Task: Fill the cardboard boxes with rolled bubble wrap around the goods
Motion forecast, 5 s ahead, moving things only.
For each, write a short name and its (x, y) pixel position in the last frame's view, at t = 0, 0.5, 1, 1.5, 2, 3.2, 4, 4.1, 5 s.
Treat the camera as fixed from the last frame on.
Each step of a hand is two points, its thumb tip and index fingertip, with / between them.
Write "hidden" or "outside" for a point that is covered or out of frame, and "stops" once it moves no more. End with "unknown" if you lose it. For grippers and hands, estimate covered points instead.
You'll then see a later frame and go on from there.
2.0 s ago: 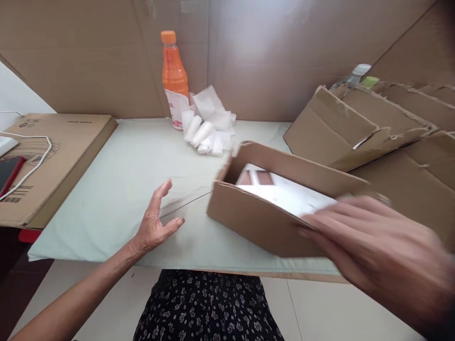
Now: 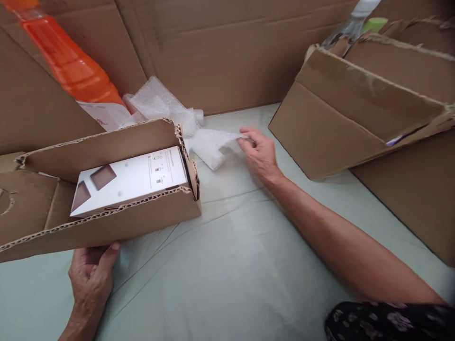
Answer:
cardboard box with white carton: (114, 189) (103, 202) (110, 199) (101, 185) stops
bubble wrap strip: (213, 147) (263, 218) (233, 192) (228, 200) (215, 245) (218, 296) (184, 273) stops
left hand: (119, 238)/(106, 235) (119, 238)/(107, 235) (122, 225)/(115, 221) (119, 219)/(111, 201) (187, 319)/(191, 265) outside outside outside/(117, 298) (147, 330)/(144, 293)
right hand: (239, 140)/(233, 140) (278, 310)/(274, 292) (193, 214)/(189, 180) (229, 213)/(231, 191) outside/(224, 323) (178, 202)/(169, 187) (184, 222)/(181, 208) (190, 209)/(188, 191) (203, 255)/(196, 242)

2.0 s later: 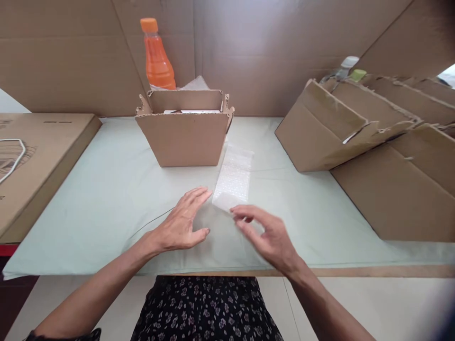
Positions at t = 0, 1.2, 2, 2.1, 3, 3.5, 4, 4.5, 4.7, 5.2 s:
bubble wrap strip: (233, 178) (221, 229) (200, 213) (198, 214) (198, 214) (195, 211) (195, 206) (194, 203) (194, 209) (195, 208)
left hand: (204, 226)/(214, 193) (205, 262)/(210, 260) (186, 251)/(188, 232) (170, 221)/(167, 200) (179, 226)/(177, 209) (186, 260)/(194, 251) (186, 243)/(188, 222) (183, 231)/(186, 214) (180, 227)/(185, 210) (185, 216)/(186, 202)
right hand: (239, 224)/(232, 217) (205, 165)/(199, 156) (208, 176)/(207, 168) (214, 168)/(213, 159) (219, 195)/(215, 188) (213, 252)/(205, 247) (207, 239)/(199, 235) (204, 227)/(196, 223) (205, 229)/(200, 215) (204, 224)/(197, 210)

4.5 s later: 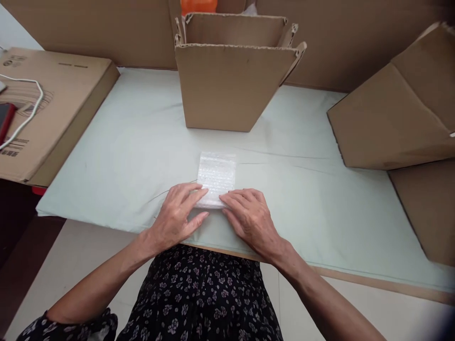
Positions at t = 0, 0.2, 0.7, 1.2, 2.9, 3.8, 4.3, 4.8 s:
cardboard box with white carton: (229, 74) (229, 74) (229, 74) (229, 74) (219, 138) (230, 143) (294, 134) (200, 135)
bubble wrap strip: (216, 180) (215, 186) (217, 185) (216, 193) (174, 104) (175, 120) (224, 105) (155, 145)
left hand: (203, 207)/(209, 191) (200, 202)/(207, 186) (206, 192)/(210, 177) (214, 201)/(216, 186) (158, 151)/(160, 141) (163, 168)/(151, 140) (215, 160)/(209, 139) unknown
right hand: (225, 207)/(218, 201) (227, 209)/(223, 195) (225, 204)/(220, 189) (224, 202)/(223, 189) (186, 81)/(171, 84) unknown

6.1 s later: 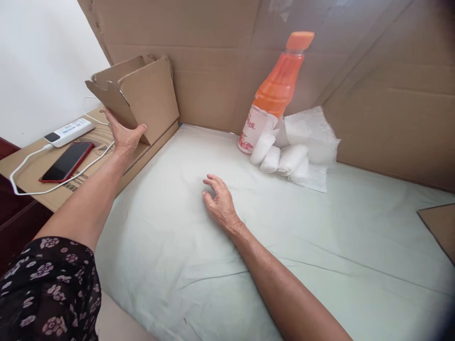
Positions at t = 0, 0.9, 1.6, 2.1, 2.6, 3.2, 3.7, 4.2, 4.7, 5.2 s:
cardboard box with purple tissue packs: (441, 227) (441, 227) (292, 254) (273, 210) (274, 199) (276, 195) (286, 199) (312, 187) stops
wide bubble wrap sheet: (311, 134) (311, 134) (311, 134) (311, 134) (311, 134) outside hidden hidden outside outside
right hand: (205, 193)/(201, 183) outside unknown

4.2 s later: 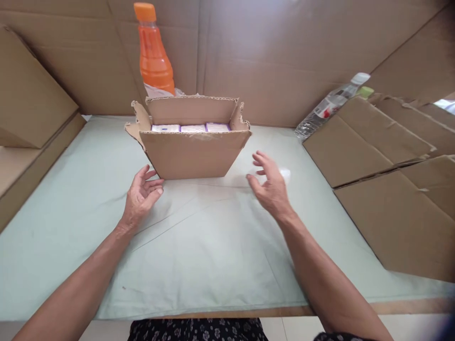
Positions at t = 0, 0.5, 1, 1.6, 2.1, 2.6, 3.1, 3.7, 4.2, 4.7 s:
wide bubble wrap sheet: (283, 177) (242, 211) (228, 272) (196, 242) (197, 228) (213, 244) (216, 247) (209, 254) (214, 257) (250, 220)
small bubble wrap strip: (269, 191) (261, 206) (254, 231) (219, 215) (259, 197) (280, 191) (286, 189) (240, 199) (239, 199) (254, 198)
left hand: (162, 188)/(149, 166) (178, 212)/(170, 183) (218, 250)/(219, 225) (192, 234)/(195, 224) (184, 220)/(185, 208) (197, 242)/(205, 218) (195, 246)/(207, 241) (193, 245)/(206, 237) (199, 249)/(204, 247) (221, 210)/(220, 209)
right hand: (247, 177)/(246, 156) (268, 209)/(260, 205) (255, 211)/(244, 204) (238, 207)/(234, 203) (275, 190)/(278, 176) (250, 206)/(250, 193) (269, 195)/(262, 193) (230, 221)/(224, 214) (229, 220)/(223, 219) (270, 213)/(264, 208)

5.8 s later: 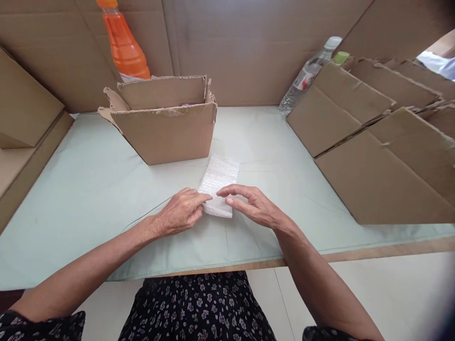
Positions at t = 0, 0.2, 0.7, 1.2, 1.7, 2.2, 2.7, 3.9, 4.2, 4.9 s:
cardboard box with purple tissue packs: (167, 121) (167, 121) (167, 121) (167, 121) (167, 121) (167, 121) (167, 121) (167, 121) (167, 121) (157, 160)
wide bubble wrap sheet: (219, 188) (219, 188) (220, 186) (216, 194) (214, 189) (216, 198) (215, 200) (208, 216) (215, 198) (259, 171)
small bubble wrap strip: (222, 175) (222, 175) (222, 175) (218, 185) (216, 183) (217, 194) (215, 200) (208, 216) (215, 198) (259, 171)
left hand: (199, 205)/(212, 200) (205, 205)/(215, 189) (200, 197)/(209, 193) (202, 214)/(212, 209) (204, 210)/(210, 200) (202, 197)/(206, 190) (209, 216)/(211, 201) (208, 230)/(207, 226) (162, 159)/(160, 137) (117, 193)/(127, 195)
right hand: (226, 200)/(218, 197) (226, 209)/(220, 193) (230, 204)/(226, 198) (224, 216)/(216, 211) (224, 210)/(218, 204) (221, 214)/(218, 205) (220, 206)/(217, 201) (209, 212)/(216, 215) (220, 190)/(223, 196) (261, 170)/(263, 170)

